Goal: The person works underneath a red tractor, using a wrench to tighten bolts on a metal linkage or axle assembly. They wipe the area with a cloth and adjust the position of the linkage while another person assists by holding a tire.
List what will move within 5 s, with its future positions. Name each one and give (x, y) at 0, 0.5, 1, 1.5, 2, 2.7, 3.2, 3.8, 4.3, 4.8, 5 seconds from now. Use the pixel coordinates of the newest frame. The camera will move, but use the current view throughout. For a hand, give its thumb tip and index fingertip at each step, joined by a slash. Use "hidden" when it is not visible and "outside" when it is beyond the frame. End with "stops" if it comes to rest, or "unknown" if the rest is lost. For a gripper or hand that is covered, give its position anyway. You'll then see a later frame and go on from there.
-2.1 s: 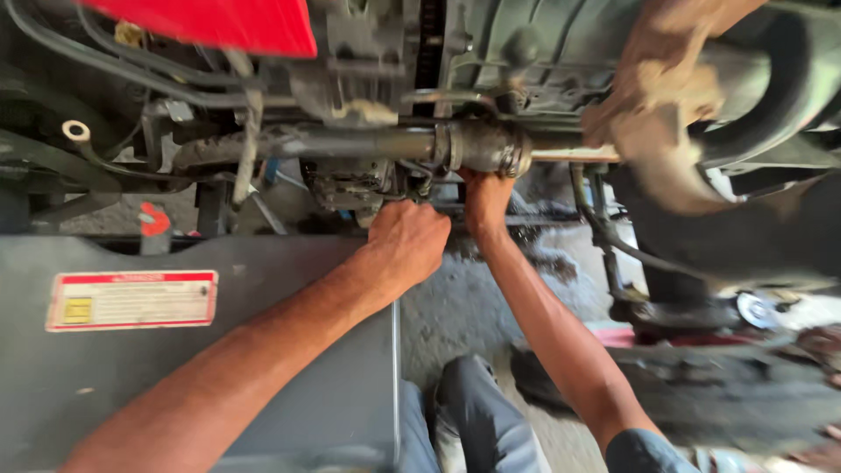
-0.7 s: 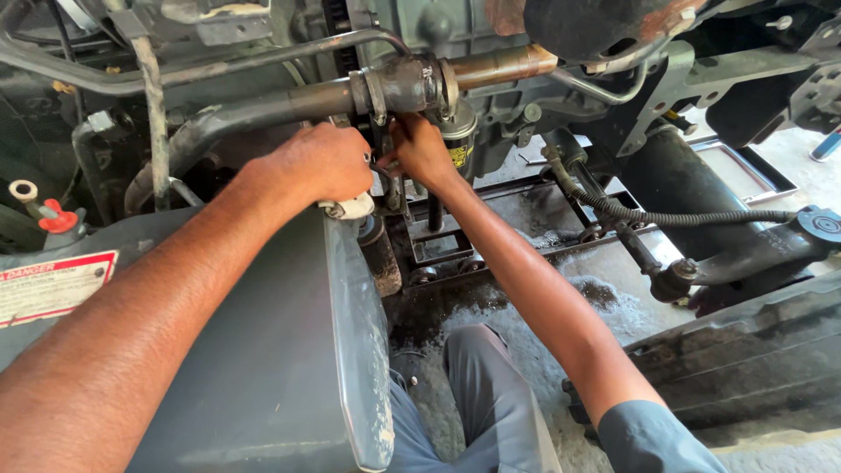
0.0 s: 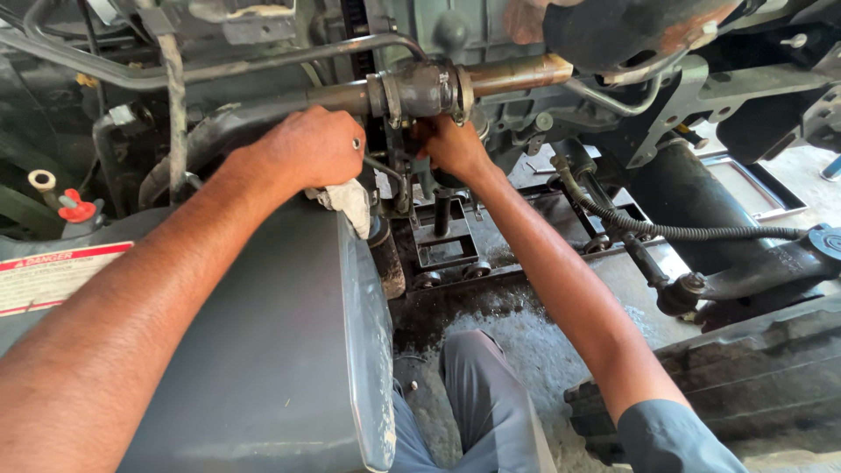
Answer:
white cloth rag: (347, 204) (345, 203) (342, 204) (58, 167) outside outside outside outside hidden hidden hidden
silver wrench: (356, 143) (357, 149) (374, 139) (84, 46) outside outside hidden hidden outside (278, 155) (303, 151)
brass-coloured bolt: hidden (424, 156) (399, 151) hidden hidden hidden hidden hidden hidden hidden hidden
left hand: (339, 162)/(352, 162) (339, 157)/(361, 154) (379, 160)/(378, 143) (62, 92)/(92, 86) outside outside outside outside (80, 65)/(25, 57) (295, 159)/(286, 125) (302, 164)/(311, 108)
right hand: (425, 132)/(417, 129) (444, 164)/(443, 158) (410, 159)/(406, 145) (127, 198)/(56, 129) outside outside outside outside outside/(3, 53) (345, 101)/(328, 88) (348, 98)/(345, 87)

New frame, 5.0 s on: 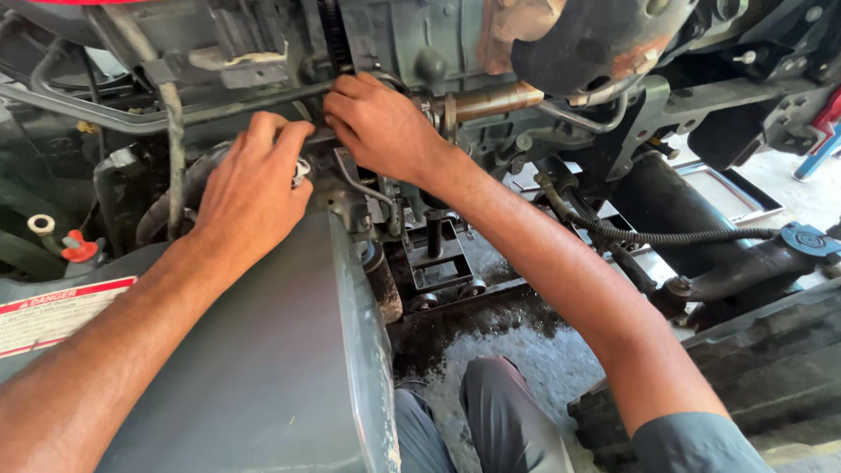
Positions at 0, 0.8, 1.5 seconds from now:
left hand: (300, 183)/(305, 132) (290, 185)/(290, 118) (283, 189)/(284, 123)
right hand: (336, 122)/(333, 112) (369, 49)/(348, 35) (375, 54)/(354, 54)

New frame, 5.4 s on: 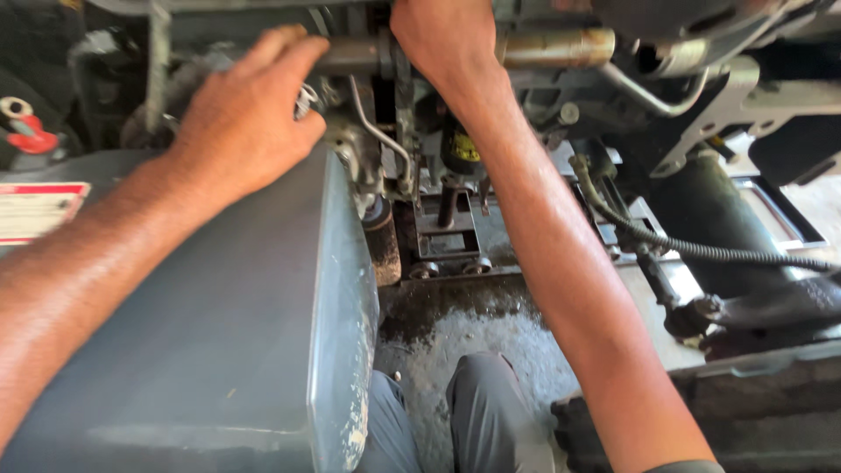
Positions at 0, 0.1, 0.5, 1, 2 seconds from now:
silver wrench: (306, 100) (304, 102) (323, 54) (340, 49) (343, 46)
left hand: (305, 115)/(313, 36) (303, 120)/(310, 41) (304, 48)/(316, 27) (339, 61)/(337, 13) (338, 58)/(332, 23)

